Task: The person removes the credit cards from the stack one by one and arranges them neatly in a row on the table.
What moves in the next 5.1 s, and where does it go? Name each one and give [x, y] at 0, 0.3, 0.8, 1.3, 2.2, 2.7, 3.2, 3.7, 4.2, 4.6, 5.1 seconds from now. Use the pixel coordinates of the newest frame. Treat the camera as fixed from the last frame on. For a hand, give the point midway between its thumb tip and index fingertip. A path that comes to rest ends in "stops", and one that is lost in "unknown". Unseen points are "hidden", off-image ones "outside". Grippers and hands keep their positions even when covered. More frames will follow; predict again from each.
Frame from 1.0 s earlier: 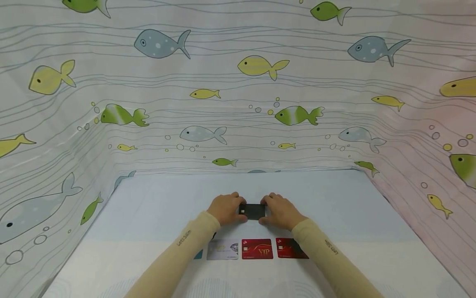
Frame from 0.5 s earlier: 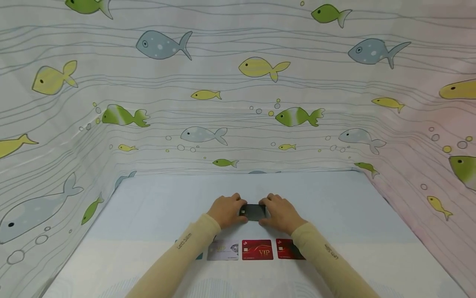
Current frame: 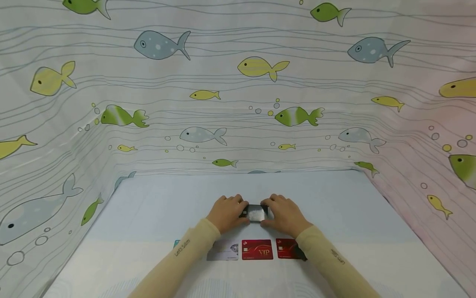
plain black card: [255, 213] [260, 216] [274, 224] [302, 239] [334, 247] [335, 249] [336, 249] [333, 250] [331, 247] [326, 247] [326, 247]
left hand: [244, 214] [247, 217] [258, 225] [279, 235] [309, 247] [312, 250] [312, 250] [312, 249] [310, 244] [284, 228] [251, 214]
right hand: [257, 216] [261, 220] [273, 226] [296, 236] [326, 247] [329, 249] [329, 251] [330, 251] [329, 247] [326, 238] [311, 232]

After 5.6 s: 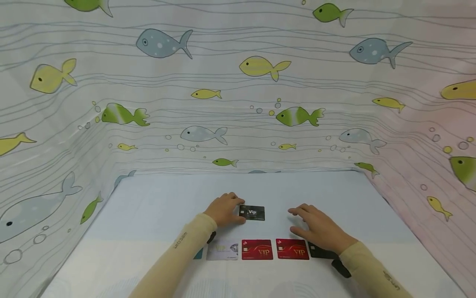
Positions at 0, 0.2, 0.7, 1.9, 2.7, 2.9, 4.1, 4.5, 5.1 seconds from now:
black card with white Vip lettering: [252, 213] [252, 213] [252, 212] [252, 213] [253, 213] [253, 213] [291, 222] [319, 231] [350, 240]
left hand: [241, 213] [241, 213] [241, 213] [240, 214] [241, 215] [241, 215] [278, 224] [306, 233] [336, 244]
right hand: [286, 223] [273, 222] [256, 215] [254, 216] [255, 217] [255, 217] [293, 225] [322, 234] [354, 244]

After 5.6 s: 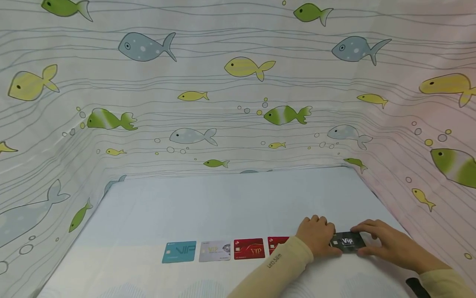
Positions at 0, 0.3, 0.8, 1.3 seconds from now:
left hand: [334, 245] [334, 247] [334, 248] [327, 233]
right hand: [351, 243] [351, 246] [351, 248] [335, 223]

